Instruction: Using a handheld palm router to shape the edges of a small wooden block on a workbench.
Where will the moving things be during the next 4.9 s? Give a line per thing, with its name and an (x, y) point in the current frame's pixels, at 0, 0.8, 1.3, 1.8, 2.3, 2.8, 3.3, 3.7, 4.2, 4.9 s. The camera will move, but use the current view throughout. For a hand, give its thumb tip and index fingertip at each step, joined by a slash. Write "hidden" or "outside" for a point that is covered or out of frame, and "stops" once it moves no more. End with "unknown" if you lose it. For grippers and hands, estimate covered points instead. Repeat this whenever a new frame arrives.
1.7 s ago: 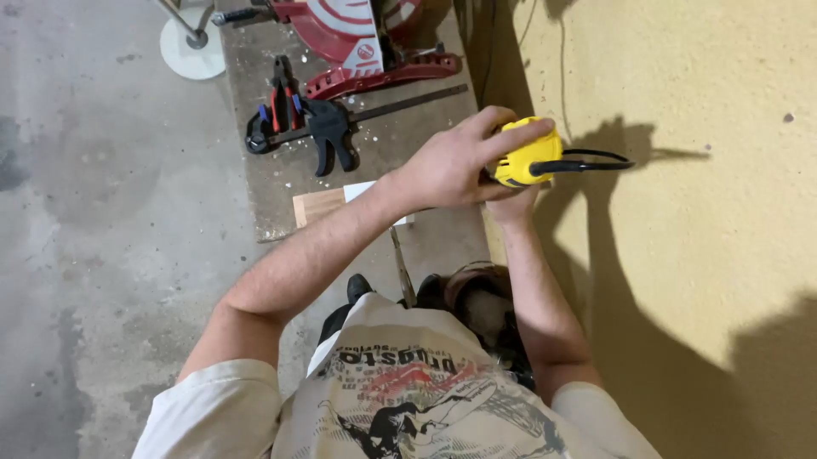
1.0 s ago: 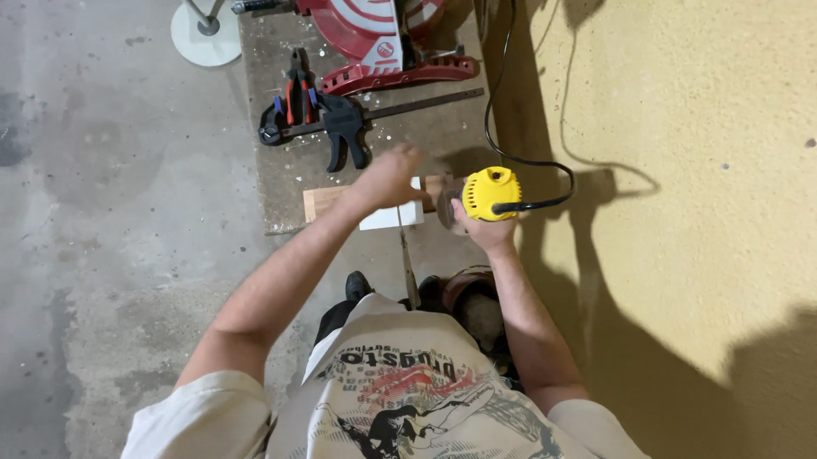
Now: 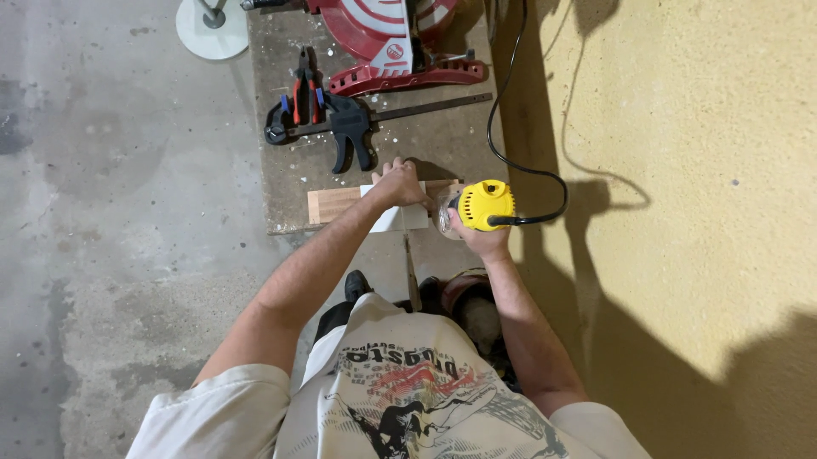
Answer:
yellow and silver palm router: (476, 208) (471, 207) (471, 204) (470, 195) (468, 173) (480, 195) (469, 202) (469, 199) (470, 188) (469, 166)
left hand: (435, 209)/(410, 173) (432, 207)/(413, 177) (434, 204)/(413, 179) (435, 196)/(413, 181) (431, 176)/(413, 177) (442, 197)/(414, 174) (433, 204)/(415, 178) (434, 202)/(415, 180) (434, 192)/(416, 182) (429, 171)/(412, 176)
right hand: (446, 210)/(464, 195) (442, 209)/(460, 192) (440, 208)/(461, 189) (442, 197)/(460, 182) (438, 180)/(463, 161) (450, 199)/(469, 184) (441, 204)/(460, 188) (441, 200)/(460, 185) (439, 191)/(462, 175) (442, 169)/(463, 152)

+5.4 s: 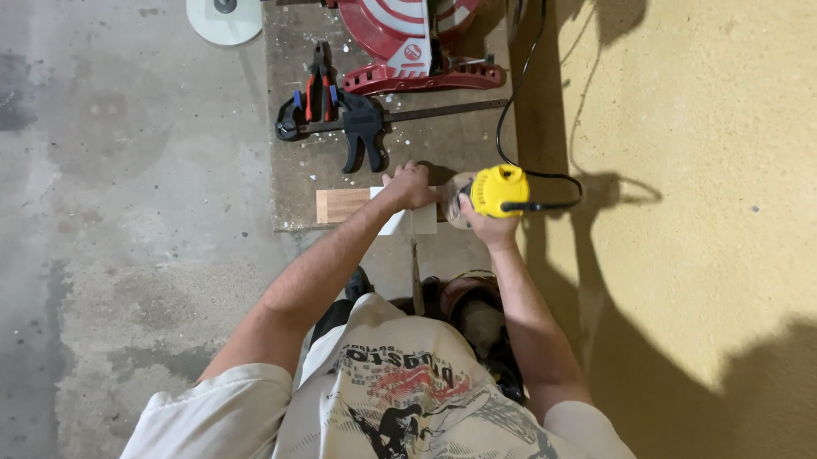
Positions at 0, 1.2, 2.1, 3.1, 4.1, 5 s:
yellow and silver palm router: (488, 194) (481, 176) (533, 181) (491, 105) (445, 134) (452, 138)
left hand: (449, 196)/(425, 180) (441, 181)/(424, 181) (516, 212)/(524, 173) (529, 107)/(545, 85) (482, 138)/(489, 121) (389, 243)/(393, 228)
right hand: (455, 195)/(483, 180) (453, 180)/(475, 165) (509, 164)/(536, 150) (487, 183)/(485, 182) (454, 184)/(457, 178) (467, 218)/(476, 204)

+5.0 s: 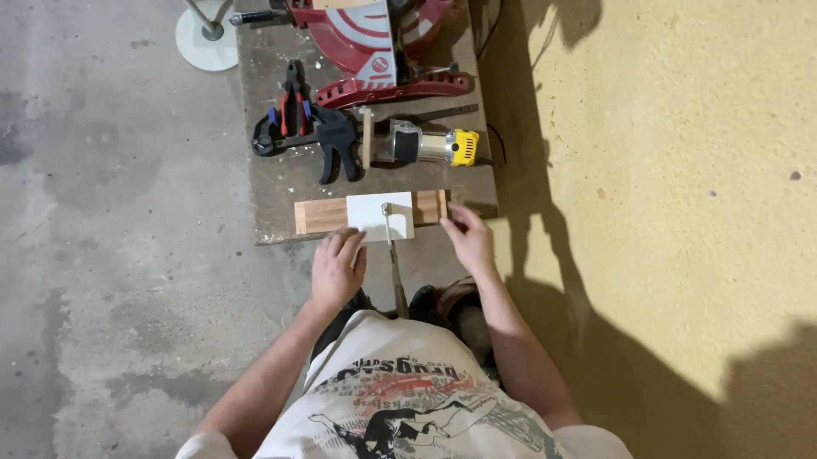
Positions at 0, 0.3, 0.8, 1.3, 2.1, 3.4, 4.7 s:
short wooden board: (340, 214) (340, 214) (340, 214) (340, 214) (340, 214) (375, 228) (367, 223)
white rectangular block: (380, 217) (380, 217) (380, 217) (389, 215) (288, 198) (264, 188) (264, 188)
metal locking clamp: (394, 265) (394, 265) (394, 269) (398, 267) (433, 293) (455, 304) (445, 302)
left hand: (364, 249)/(366, 234) (370, 243)/(359, 215) (387, 247)/(379, 199) (382, 243)/(383, 194) (305, 231)/(275, 181) (359, 243)/(372, 212) (371, 225)/(377, 216)
right hand: (439, 220)/(449, 206) (432, 219)/(438, 199) (391, 313)/(388, 293) (393, 295)/(397, 278) (442, 332)/(443, 305) (455, 346)/(459, 317) (436, 344)/(456, 313)

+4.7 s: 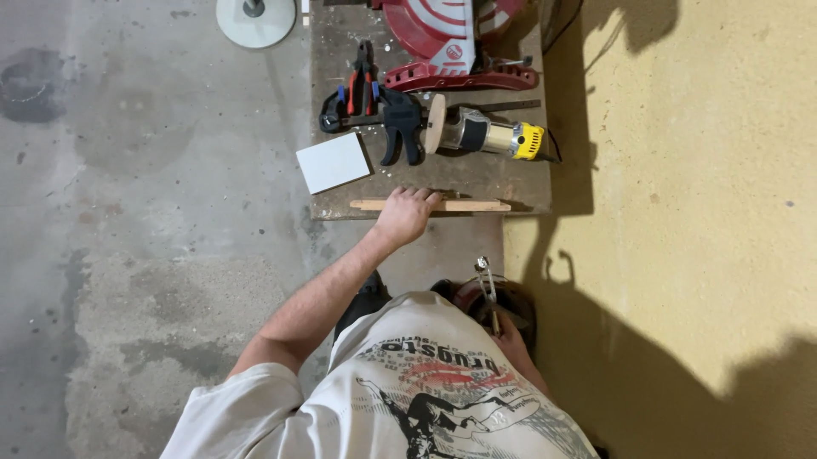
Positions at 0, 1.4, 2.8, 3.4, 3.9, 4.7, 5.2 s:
short wooden board: (430, 205) (478, 195) stops
white rectangular block: (333, 163) (333, 163) (441, 199) stops
metal locking clamp: (489, 292) (492, 294) (472, 277) (459, 245) (457, 228) stops
left hand: (429, 209)/(434, 200) (379, 177)/(377, 154) (427, 229)/(444, 181) stops
right hand: (477, 332)/(494, 305) (481, 329)/(494, 304) (461, 321)/(465, 296) (438, 294)/(447, 270) (434, 275)/(443, 254) (434, 276)/(442, 263) (436, 268)/(444, 261)

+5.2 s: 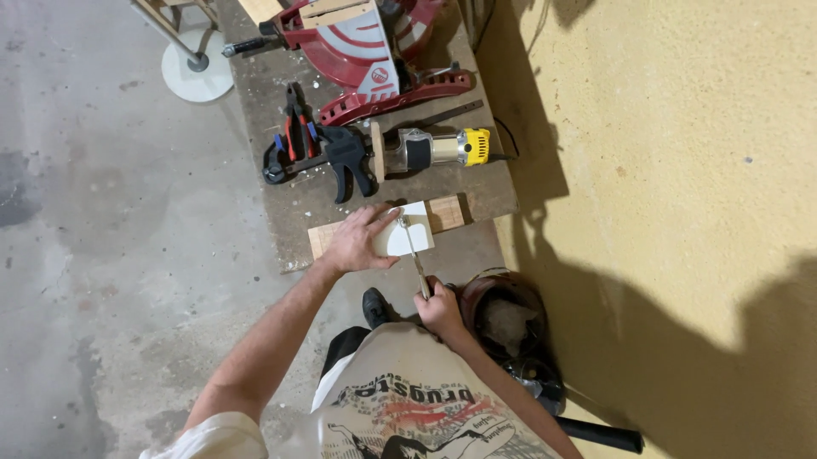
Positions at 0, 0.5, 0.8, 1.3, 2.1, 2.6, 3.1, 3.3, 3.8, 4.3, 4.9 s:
yellow and silver palm router: (431, 150) (431, 150) (431, 150) (431, 150) (465, 153) (512, 247) (516, 291) (508, 292) (511, 305) stops
metal locking clamp: (416, 261) (411, 264) (412, 263) (400, 271) (451, 316) stops
left hand: (396, 260)/(399, 212) (398, 260)/(401, 209) (396, 261)/(401, 209) (396, 262)/(398, 211) (465, 207)/(451, 196) (511, 253)/(514, 259) (524, 311)/(532, 299) (515, 307)/(522, 301) (526, 322)/(524, 323) (530, 321)/(527, 326) (523, 317)/(529, 320)
right hand: (418, 292)/(426, 282) (402, 291)/(427, 291) (420, 285)/(426, 294) (426, 279)/(435, 283) (471, 186)/(493, 151) (550, 263)/(559, 237) (552, 305)/(560, 287) (537, 294)/(540, 280) (532, 303)/(545, 313) (521, 305)/(542, 288) (535, 298)/(544, 291)

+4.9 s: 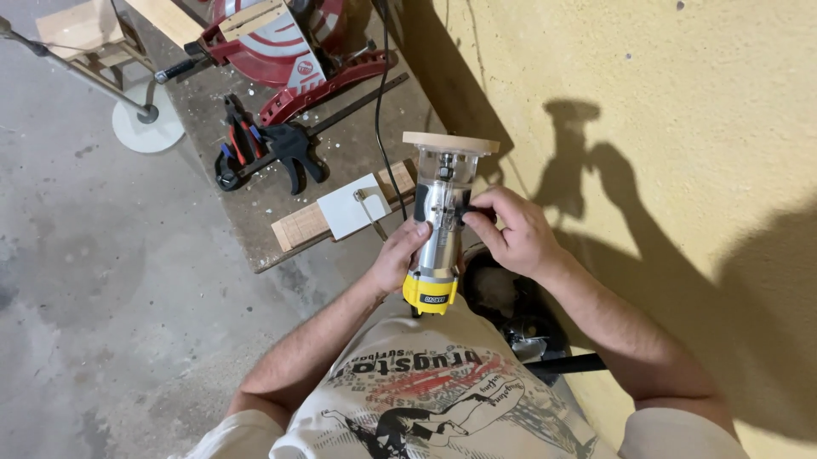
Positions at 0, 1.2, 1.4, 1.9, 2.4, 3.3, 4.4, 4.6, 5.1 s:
yellow and silver palm router: (440, 222) (438, 220) (440, 219) (441, 219) (440, 216) (438, 211) (451, 212) (454, 212) (460, 206)
left hand: (442, 222)/(454, 228) (434, 210)/(440, 239) (435, 211)/(448, 236) (428, 217)/(449, 225) (431, 213)/(453, 213) (427, 208)/(444, 222) (455, 219)/(447, 209) (460, 224)/(449, 210) (470, 216)/(451, 216)
right hand: (461, 214)/(468, 207) (465, 215)/(472, 200) (464, 221)/(473, 201) (471, 204)/(466, 202) (471, 202)/(469, 225) (459, 208)/(465, 192) (491, 181)/(478, 211) (498, 194)/(481, 210) (502, 196)/(496, 199)

